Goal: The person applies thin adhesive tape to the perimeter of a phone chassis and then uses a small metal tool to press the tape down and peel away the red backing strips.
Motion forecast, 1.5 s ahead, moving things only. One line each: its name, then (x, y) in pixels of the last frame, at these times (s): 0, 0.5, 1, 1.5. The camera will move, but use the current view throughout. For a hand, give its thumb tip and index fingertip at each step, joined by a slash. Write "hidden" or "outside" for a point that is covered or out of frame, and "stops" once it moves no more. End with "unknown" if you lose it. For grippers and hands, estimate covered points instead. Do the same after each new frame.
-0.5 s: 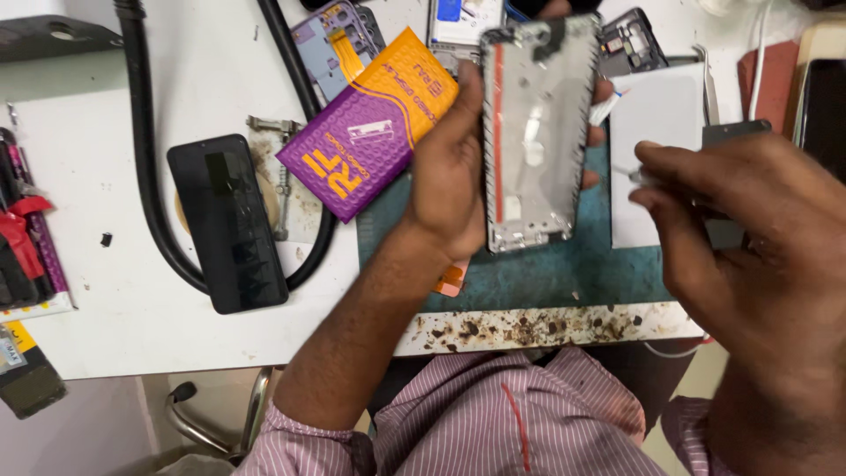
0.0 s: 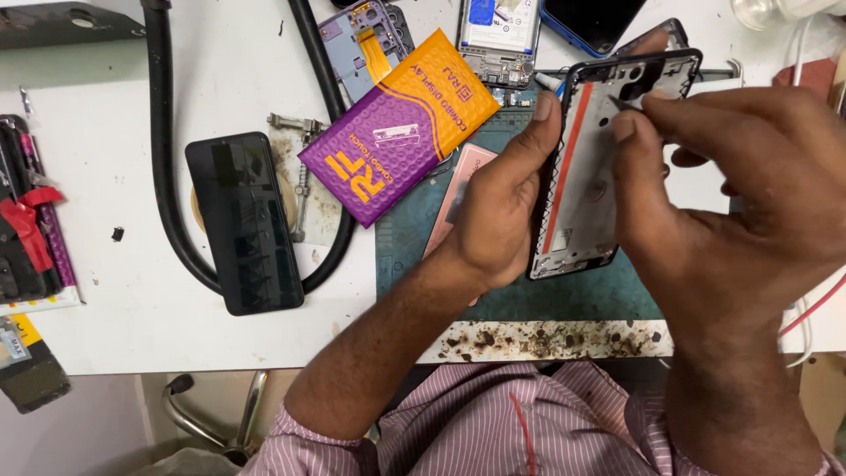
small metal tool: (629, 108) (615, 101) (613, 102) (646, 165)
right hand: (649, 157)/(655, 120) (642, 145)/(641, 118) (639, 150)/(638, 116) (627, 172)/(630, 134)

